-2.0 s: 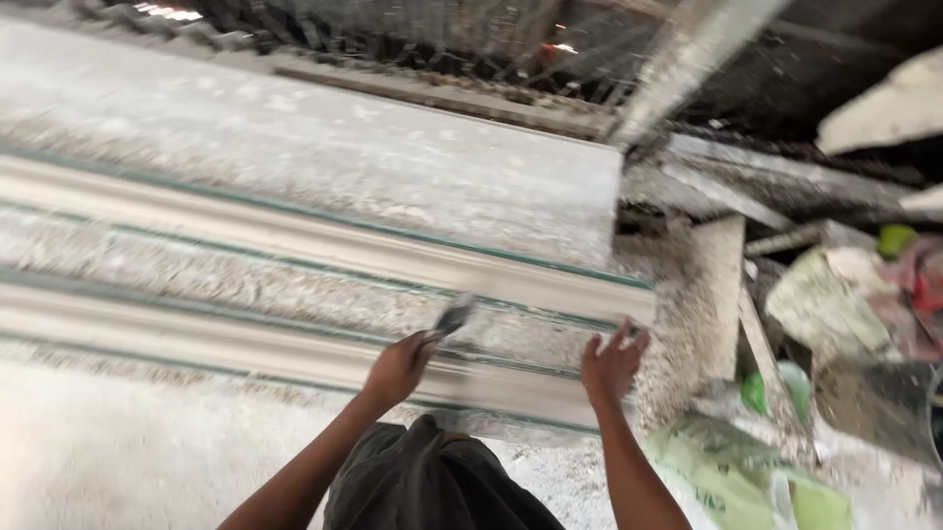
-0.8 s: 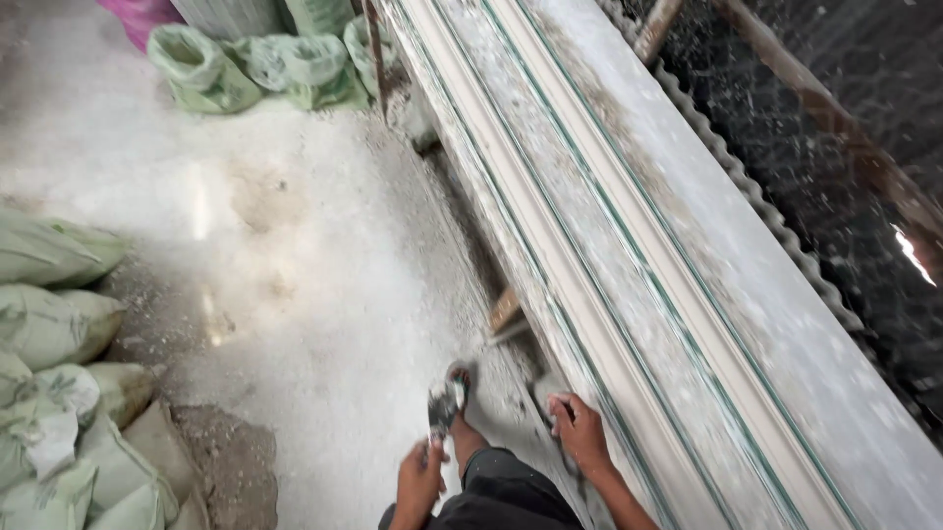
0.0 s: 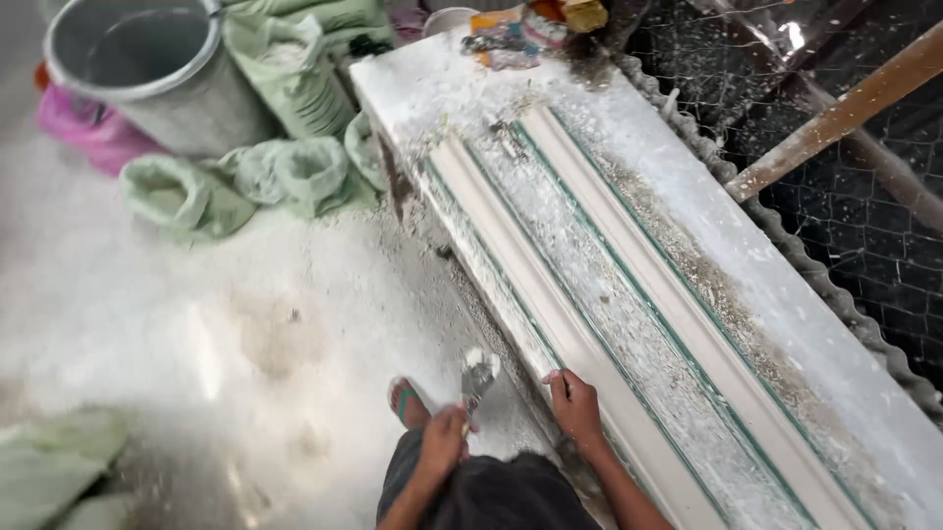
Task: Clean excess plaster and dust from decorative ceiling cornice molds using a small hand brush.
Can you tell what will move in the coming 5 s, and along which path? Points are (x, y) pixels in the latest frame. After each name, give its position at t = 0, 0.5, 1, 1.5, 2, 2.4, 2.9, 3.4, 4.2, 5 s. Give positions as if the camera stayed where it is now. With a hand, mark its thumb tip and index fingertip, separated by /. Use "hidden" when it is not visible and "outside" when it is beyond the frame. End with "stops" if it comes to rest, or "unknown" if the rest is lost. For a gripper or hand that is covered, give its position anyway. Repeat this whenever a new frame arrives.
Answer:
putty knife with purple and yellow handle: (474, 384) (471, 157) (525, 112) (545, 69) stops
green hand brush: hidden hidden hidden outside outside outside (760, 197) (548, 262) (556, 115) (568, 121)
left hand: (459, 408)/(471, 428) (455, 188)/(460, 190) (501, 118)/(507, 136) (520, 90)/(520, 82) (517, 265)/(533, 252) (508, 230)/(522, 213) (535, 224)/(541, 211) (562, 245)/(543, 261) (557, 133)/(555, 137) (559, 139)/(564, 133)
right hand: (553, 375)/(544, 385) (565, 294)/(553, 297) (575, 265)/(564, 265) (595, 259)/(584, 263) outside outside (797, 230)/(792, 233) (573, 286)/(565, 286) (578, 289)/(591, 284) (564, 277)/(579, 275)

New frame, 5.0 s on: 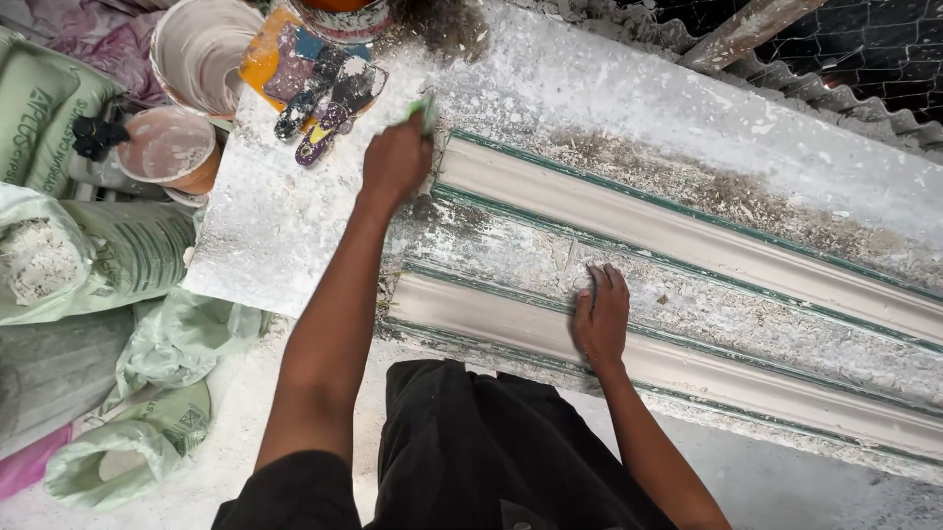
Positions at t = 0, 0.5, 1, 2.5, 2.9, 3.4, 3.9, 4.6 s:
green hand brush: (423, 116) (450, 56) (445, 90) (435, 124) (523, 116) (620, 140) (739, 174) (656, 71)
left hand: (429, 141)/(425, 122) (442, 64)/(441, 50) (448, 76)/(434, 112) (435, 76)/(392, 55) (524, 105)/(503, 110) (617, 127)/(604, 148) (729, 160)/(705, 199) (635, 81)/(617, 96)
right hand: (583, 291)/(590, 268) (579, 290)/(585, 270) (577, 291)/(583, 268) (548, 301)/(562, 271) (723, 255)/(740, 231) (766, 227)/(772, 205) stops

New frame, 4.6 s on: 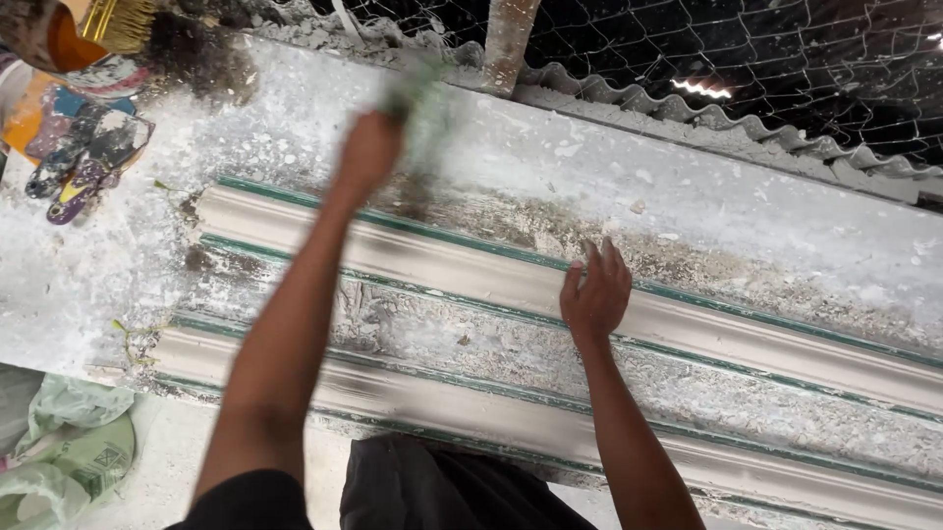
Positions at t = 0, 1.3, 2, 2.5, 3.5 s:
green hand brush: (415, 118) (458, 275) (330, 243) (367, 306) (373, 382)
left hand: (402, 127)/(402, 140) (462, 287)/(458, 247) (312, 274)/(285, 234) (366, 314)/(350, 268) (376, 375)/(373, 326)
right hand: (579, 262)/(587, 240) (585, 269)/(583, 260) (585, 324)/(599, 300) (514, 343)/(522, 313) (483, 373)/(495, 344)

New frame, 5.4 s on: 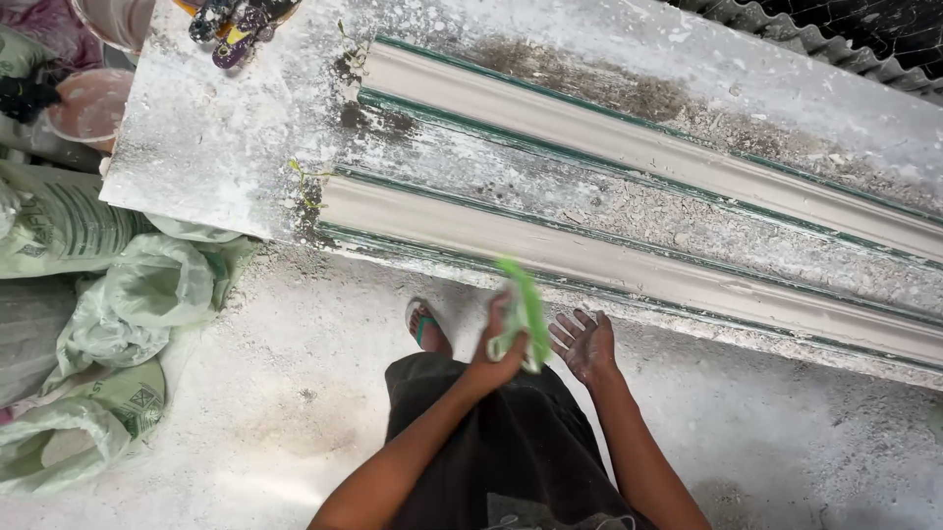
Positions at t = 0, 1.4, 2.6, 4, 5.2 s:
green hand brush: (520, 314) (592, 299) (523, 185) (494, 155) (577, 53)
left hand: (517, 322)/(494, 293) (584, 316)/(547, 286) (523, 183)/(489, 175) (503, 170)/(470, 152) (576, 36)/(550, 15)
right hand: (600, 308)/(574, 308) (723, 353)/(687, 347) (697, 284)/(688, 269) (676, 264)/(689, 244) (702, 265)/(722, 245)

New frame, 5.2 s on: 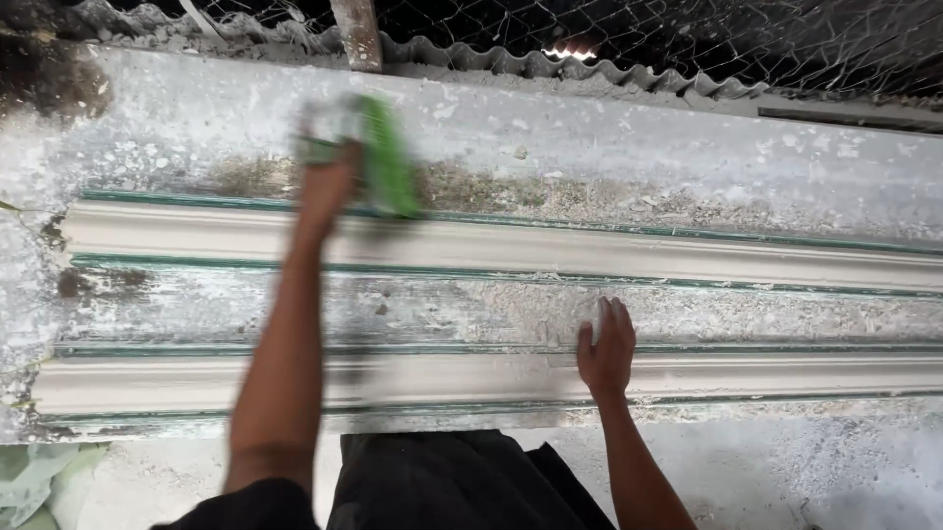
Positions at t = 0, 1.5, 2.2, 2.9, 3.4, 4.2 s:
green hand brush: (368, 155) (333, 156) (414, 226) (581, 190) (349, 89) (331, 270)
left hand: (355, 142)/(326, 120) (328, 155)/(326, 163) (398, 208)/(386, 221) (582, 200)/(572, 182) (391, 110)/(355, 94) (344, 262)/(310, 269)
right hand: (585, 326)/(601, 299) (587, 339)/(595, 314) (700, 307)/(701, 286) (692, 223)/(699, 193) (683, 225)/(693, 197) (674, 222)/(678, 205)

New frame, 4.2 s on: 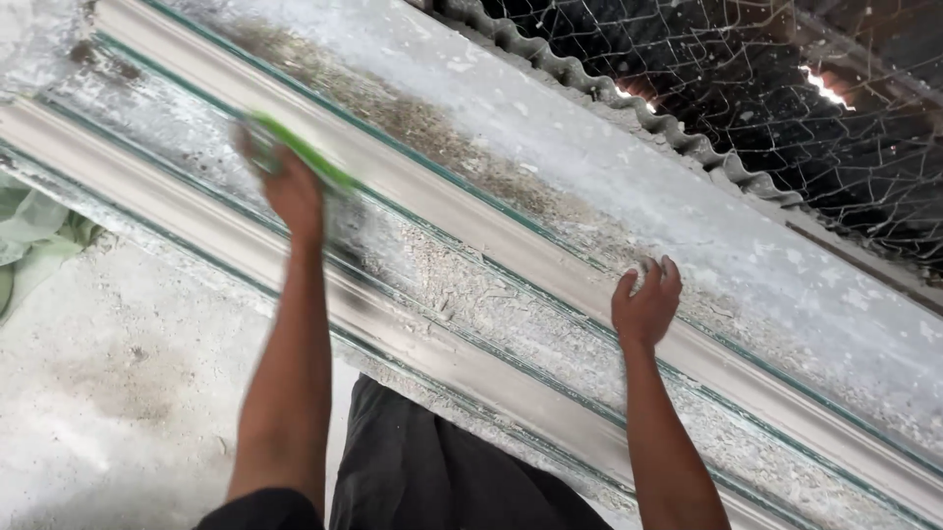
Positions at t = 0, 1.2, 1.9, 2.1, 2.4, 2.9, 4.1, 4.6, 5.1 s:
green hand brush: (295, 153) (378, 211) (558, 256) (619, 278) (483, 211) (500, 135) (471, 301) (521, 398) (478, 379)
left hand: (310, 153)/(277, 143) (404, 221)/(356, 208) (569, 240)/(528, 209) (624, 270)/(616, 242) (486, 173)/(442, 152) (515, 126)/(504, 127) (457, 283)/(454, 250) (514, 368)/(513, 348) (475, 371)/(466, 329)
right hand: (632, 275)/(645, 262) (606, 356)/(627, 338) (646, 342)/(665, 331) (650, 330)/(673, 319) (631, 353)/(658, 341) (693, 397)/(716, 387) (550, 334)/(546, 323) (572, 388)/(593, 374) (585, 473)/(594, 473)

